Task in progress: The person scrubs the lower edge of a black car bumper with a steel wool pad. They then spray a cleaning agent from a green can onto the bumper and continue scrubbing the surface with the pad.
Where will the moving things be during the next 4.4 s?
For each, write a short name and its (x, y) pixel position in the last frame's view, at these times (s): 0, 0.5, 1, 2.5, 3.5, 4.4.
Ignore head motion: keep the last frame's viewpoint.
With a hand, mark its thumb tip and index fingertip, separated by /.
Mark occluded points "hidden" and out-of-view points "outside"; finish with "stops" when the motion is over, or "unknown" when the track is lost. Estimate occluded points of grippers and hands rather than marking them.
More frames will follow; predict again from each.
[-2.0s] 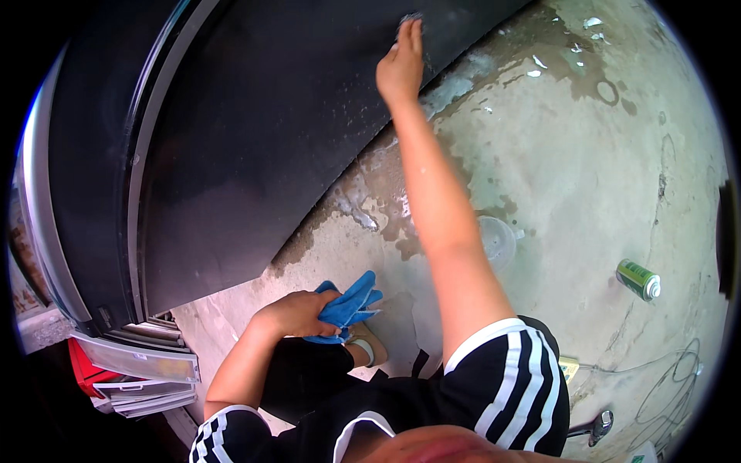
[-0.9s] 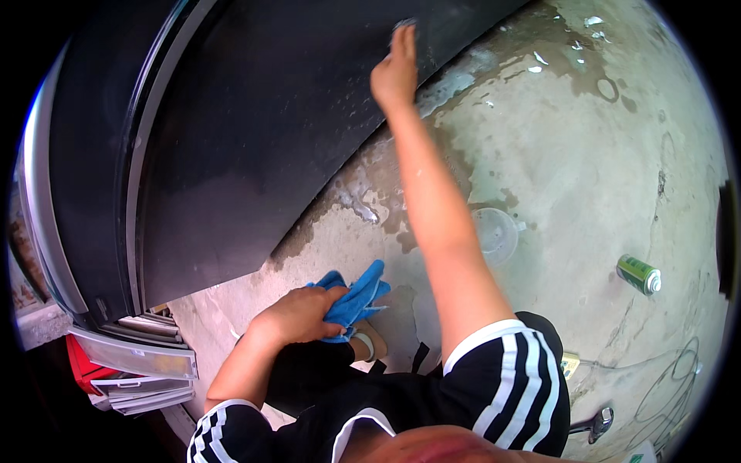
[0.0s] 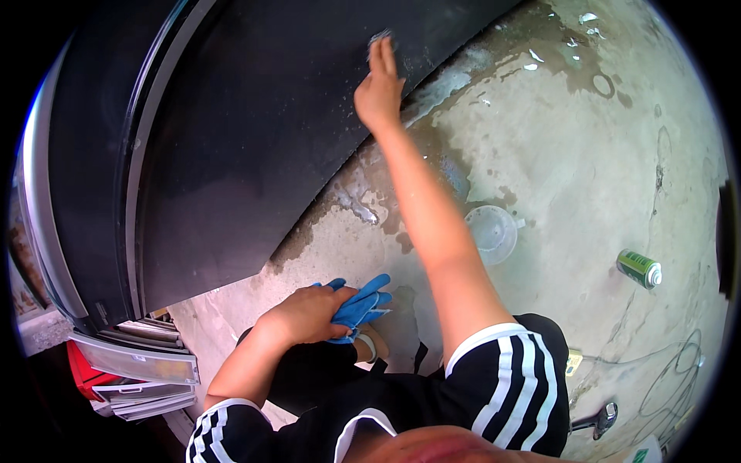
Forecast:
steel wool pad: (381, 41) (405, 27) (376, 40) (386, 22) (388, 39) (397, 29)
right hand: (371, 77)/(377, 41) (390, 57)/(399, 27) (364, 77)/(371, 41) (370, 52)/(388, 19) (377, 66)/(392, 31) (392, 49)/(413, 18)

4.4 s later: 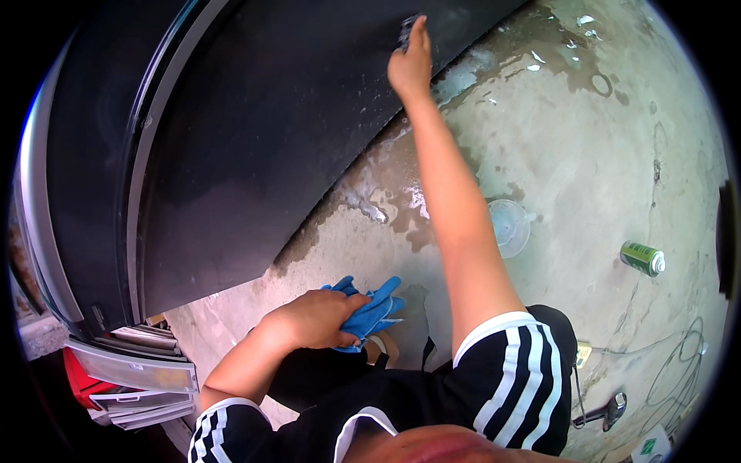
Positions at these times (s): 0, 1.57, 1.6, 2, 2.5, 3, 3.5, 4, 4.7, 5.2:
steel wool pad: (409, 28) (419, 22) (414, 25) (424, 20) (378, 17) (302, 86) (254, 125) (195, 156) (214, 97) (220, 95)
blue cloth: (369, 309) (375, 304) (376, 304) (375, 304) (375, 306) (379, 308) (373, 314) (375, 318) (372, 319) (387, 310)
left hand: (354, 342)/(367, 301) (360, 337)/(372, 296) (360, 337)/(372, 297) (360, 338)/(372, 297) (362, 335)/(374, 296) (364, 337)/(378, 300) (360, 340)/(374, 306) (359, 346)/(373, 314) (355, 343)/(372, 311) (365, 334)/(383, 304)
right hand: (403, 48)/(424, 18) (407, 50)/(418, 19) (405, 51)/(417, 19) (413, 44)/(427, 13) (371, 54)/(373, 13) (308, 122)/(289, 92) (280, 148)/(247, 135) (218, 179)/(192, 179) (209, 136)/(194, 106) (206, 147)/(196, 110)

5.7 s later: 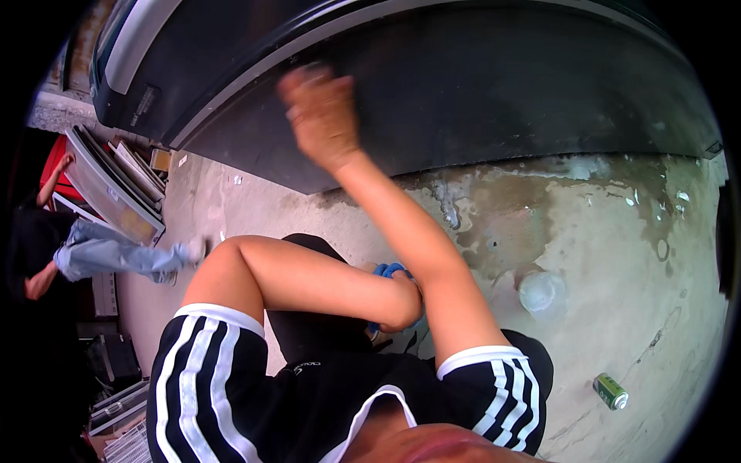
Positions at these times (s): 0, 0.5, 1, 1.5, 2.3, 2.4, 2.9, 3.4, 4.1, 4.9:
steel wool pad: (310, 76) (473, 62) (319, 94) (371, 131) (554, 97) (516, 89) (480, 118) (401, 118) (381, 156) (486, 182)
blue cloth: (391, 275) (390, 272) (397, 264) (411, 271) (415, 277) (406, 270) (399, 266) (382, 265) (397, 280) (434, 285)
left hand: (384, 322)/(404, 312) (372, 316)/(393, 306) (392, 309)/(407, 304) (390, 312)/(414, 306) (397, 306)/(421, 301) (391, 305)/(412, 301) (385, 310)/(399, 304) (380, 311)/(392, 306) (384, 318)/(397, 314) (397, 326)/(417, 335)
right hand: (297, 117)/(291, 81) (408, 71)/(438, 44) (316, 125)/(297, 106) (367, 155)/(354, 135) (526, 90)/(557, 92) (473, 81)/(510, 75) (451, 118)/(483, 112) (390, 140)/(423, 116) (383, 155)/(401, 152) (480, 182)/(485, 179)

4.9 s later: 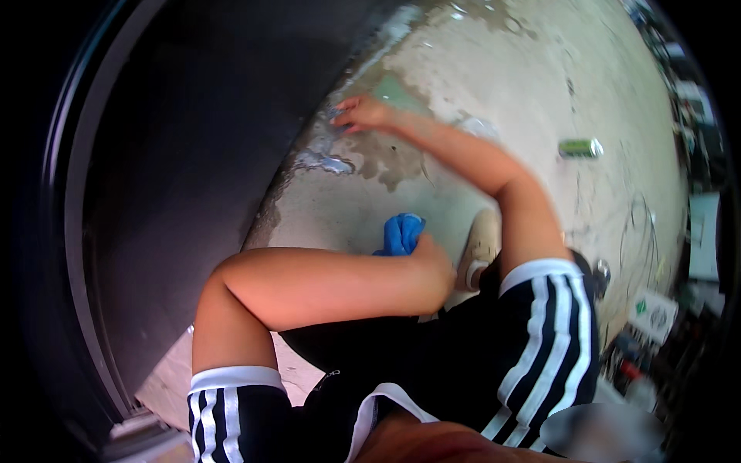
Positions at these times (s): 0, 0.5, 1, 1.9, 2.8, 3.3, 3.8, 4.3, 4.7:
steel wool pad: (336, 117) (472, 139) (472, 139) outside (391, 7) (330, 56) (313, 73) (355, 34) (349, 58)
blue cloth: (401, 235) (389, 236) (389, 228) (406, 241) (418, 256) (422, 254) (426, 253) (410, 247) (409, 243)
left hand: (418, 293)/(435, 279) (417, 296)/(427, 287) (412, 283)/(423, 263) (411, 267)/(402, 233) (413, 256)/(397, 249) (407, 259)/(396, 253) (416, 257)/(399, 253) (398, 255)/(386, 248) (395, 245)/(389, 246)
right hand: (333, 122)/(332, 115) (474, 150)/(466, 142) (484, 155)/(479, 144) outside (387, 12)/(394, 3) (342, 58)/(340, 47) (323, 75)/(324, 61) (357, 38)/(360, 31) (353, 55)/(354, 49)

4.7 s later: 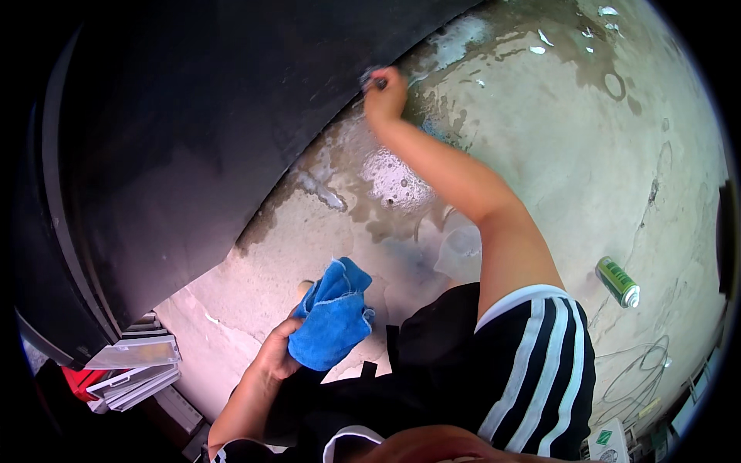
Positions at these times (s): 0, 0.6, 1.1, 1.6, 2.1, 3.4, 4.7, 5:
steel wool pad: (373, 80) (275, 179) (392, 59) (437, 13) (317, 106) (330, 196) (240, 272) (245, 274)
blue cloth: (332, 316) (257, 313) (256, 316) (273, 324) (285, 302) (326, 268) (277, 321) (280, 324)
green spray can: (618, 282) (618, 282) (618, 282) (618, 282) (618, 282) (635, 255) (460, 99) (475, 101)
left hand: (306, 320)/(323, 306) (248, 337)/(236, 298) (246, 336)/(236, 299) (262, 348)/(250, 306) (252, 318)/(265, 285) (310, 216)/(313, 224) (238, 302)/(246, 305) (242, 306)/(249, 309)
right hand: (380, 75)/(381, 70) (276, 175)/(283, 165) (378, 70)/(384, 59) (427, 20)/(441, 10) (322, 105)/(320, 90) (633, 240)/(658, 249) (446, 101)/(461, 71) (459, 101)/(474, 74)

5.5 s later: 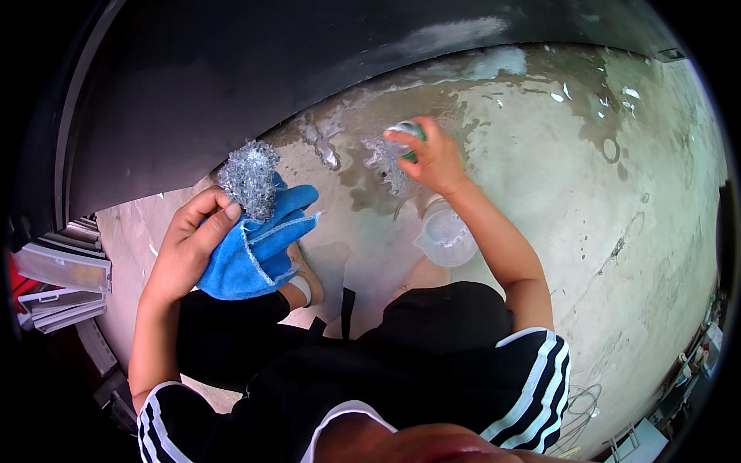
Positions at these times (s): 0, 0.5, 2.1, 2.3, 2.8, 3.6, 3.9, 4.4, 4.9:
steel wool pad: (250, 178) (256, 176) (550, 44) (525, 37) (512, 41) (495, 38) (432, 40) (472, 51) (496, 47)
blue cloth: (257, 245) (256, 243) (331, 155) (186, 117) hidden hidden hidden hidden hidden
green spray can: (408, 142) (443, 127) (583, 229) stops
left hand: (235, 209)/(233, 221) (240, 203)/(239, 214) (330, 119)/(359, 125) (180, 162)/(177, 100) unknown
right hand: (405, 156)/(391, 133) (432, 141)/(420, 114) (545, 28)/(544, 36) (524, 29)/(523, 34) (494, 32)/(500, 33) (480, 34)/(485, 30) (442, 42)/(446, 40) (471, 48)/(473, 46) (487, 47)/(488, 45)

